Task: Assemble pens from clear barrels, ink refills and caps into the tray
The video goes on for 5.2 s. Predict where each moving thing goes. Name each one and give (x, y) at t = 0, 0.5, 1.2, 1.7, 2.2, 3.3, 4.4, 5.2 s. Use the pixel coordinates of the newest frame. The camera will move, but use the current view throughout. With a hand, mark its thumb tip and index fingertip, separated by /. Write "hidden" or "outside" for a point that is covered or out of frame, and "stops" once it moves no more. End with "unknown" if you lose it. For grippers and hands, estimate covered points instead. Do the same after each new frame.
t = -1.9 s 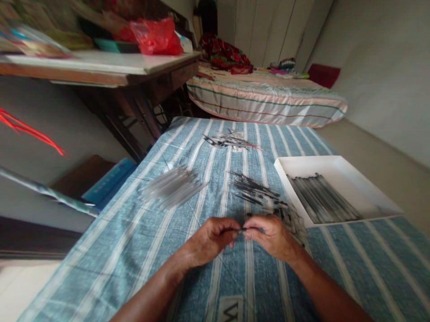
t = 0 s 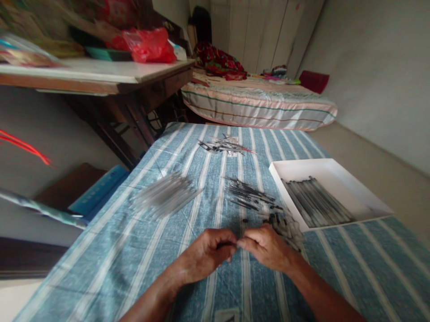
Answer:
clear pen barrel: (224, 244) (224, 244) (221, 231) (217, 220) (210, 219) (218, 222) (218, 223) (273, 202)
black pen end plug: hidden hidden (238, 224) (228, 208) (193, 198) (197, 206) (197, 208) hidden
left hand: (235, 251)/(236, 259) (234, 250)/(235, 256) (226, 234)/(228, 238) (222, 224)/(221, 225) (212, 211)/(208, 206) (218, 215)/(213, 217) (220, 215)/(214, 216) (217, 210)/(213, 208)
right hand: (237, 245)/(248, 255) (238, 243)/(249, 254) (264, 211)/(265, 218) (263, 220)/(264, 224) (246, 238)/(245, 245) (238, 244)/(237, 249) (238, 240)/(240, 247) (275, 203)/(271, 206)

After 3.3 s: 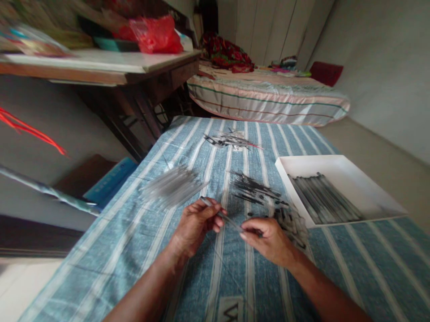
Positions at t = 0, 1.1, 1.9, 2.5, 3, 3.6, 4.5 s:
clear pen barrel: (223, 214) (223, 215) (279, 196) (331, 187) hidden hidden hidden
left hand: (223, 207)/(218, 209) (225, 206)/(219, 208) (222, 202)/(218, 200) (188, 194)/(183, 193) (188, 196)/(186, 202) (187, 200)/(190, 205) (199, 203)/(202, 203)
right hand: (242, 236)/(241, 240) (243, 231)/(244, 239) (281, 198)/(276, 200) (327, 186)/(324, 192) (257, 209)/(257, 215) (262, 206)/(260, 209) (264, 202)/(260, 206)

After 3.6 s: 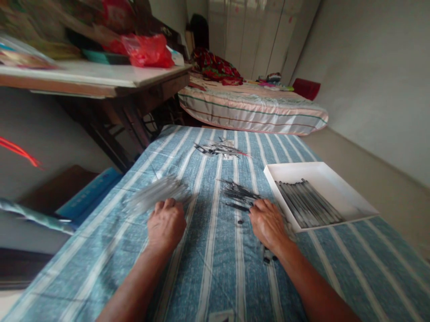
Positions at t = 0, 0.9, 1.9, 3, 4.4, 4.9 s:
clear pen barrel: hidden (196, 209) (207, 228) (218, 231) (221, 242) (221, 241)
black ink refill: hidden (244, 208) (232, 223) hidden hidden hidden
black pen end plug: hidden hidden hidden (239, 229) (237, 237) (237, 236)
left hand: (177, 211)/(180, 217) (189, 215)/(192, 214) (208, 230)/(212, 233) (225, 235)/(232, 232) (228, 244)/(230, 251) unknown
right hand: (253, 214)/(251, 217) (254, 210)/(251, 214) (256, 220)/(249, 226) (242, 231)/(242, 232) (240, 237)/(238, 244) (239, 237)/(243, 247)

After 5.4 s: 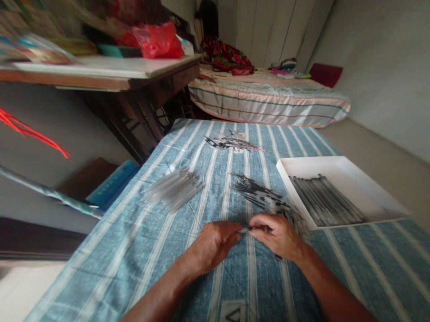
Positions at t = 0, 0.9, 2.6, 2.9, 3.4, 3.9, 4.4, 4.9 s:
clear pen barrel: (232, 233) (234, 234) (222, 210) (219, 210) (223, 213) (225, 214) (224, 215) (225, 211)
black pen end plug: (250, 229) (250, 231) (224, 189) (208, 188) (202, 193) (203, 197) (202, 201) (206, 200)
translucent pen cap: hidden hidden hidden hidden (251, 237) (247, 233) (246, 230) (244, 223)
left hand: (240, 237)/(241, 244) (241, 236)/(243, 244) (228, 213)/(223, 218) (228, 210)/(224, 213) (228, 210)/(225, 212) (232, 214)/(229, 216) (233, 215)/(228, 216) (236, 213)/(235, 214)
right hand: (250, 231)/(253, 236) (251, 228)/(254, 237) (272, 235)/(265, 235) (275, 236)/(266, 236) (251, 241)/(251, 245) (247, 237)/(248, 243) (247, 231)/(247, 241) (247, 224)/(245, 232)

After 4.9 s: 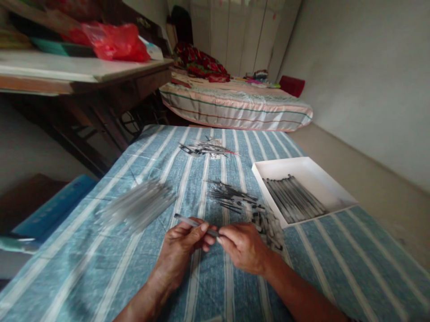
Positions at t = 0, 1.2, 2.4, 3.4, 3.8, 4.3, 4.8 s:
clear pen barrel: (199, 225) (295, 197) hidden hidden hidden hidden hidden
clear pen barrel: hidden hidden (161, 206) (189, 230) (207, 237) (195, 223) (201, 233)
black ink refill: hidden hidden (230, 211) (223, 221) (226, 231) hidden hidden
left hand: (209, 226)/(210, 227) (161, 217)/(162, 214) (162, 217)/(169, 217) (196, 231)/(202, 230) (211, 241)/(216, 241) (199, 228)/(204, 213) (207, 236)/(214, 222)
right hand: (222, 236)/(222, 244) (286, 196)/(289, 199) (243, 214)/(240, 219) (242, 220)/(239, 226) (236, 229)/(231, 224) (256, 248)/(250, 250) (251, 241)/(248, 244)

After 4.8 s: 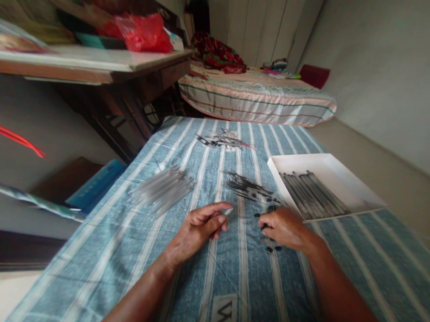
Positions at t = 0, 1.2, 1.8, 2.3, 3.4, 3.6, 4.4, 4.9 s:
clear pen barrel: (219, 216) (227, 232) (226, 233) (227, 231) (229, 231) (229, 229) (223, 218) (207, 211)
black pen end plug: hidden (245, 226) (243, 228) (244, 224) (244, 227) (242, 223) (237, 209) (204, 186)
left hand: (225, 219)/(231, 207) (238, 236)/(245, 232) (237, 235)/(241, 239) (237, 234)/(241, 238) (237, 233)/(241, 237) (236, 232)/(241, 234) (228, 222)/(226, 221) (216, 202)/(207, 204)
right hand: (264, 230)/(261, 232) (246, 231)/(247, 230) (244, 227)/(248, 238) (244, 229)/(247, 235) (243, 225)/(251, 237) (242, 225)/(252, 236) (261, 203)/(267, 216) (273, 231)/(272, 233)

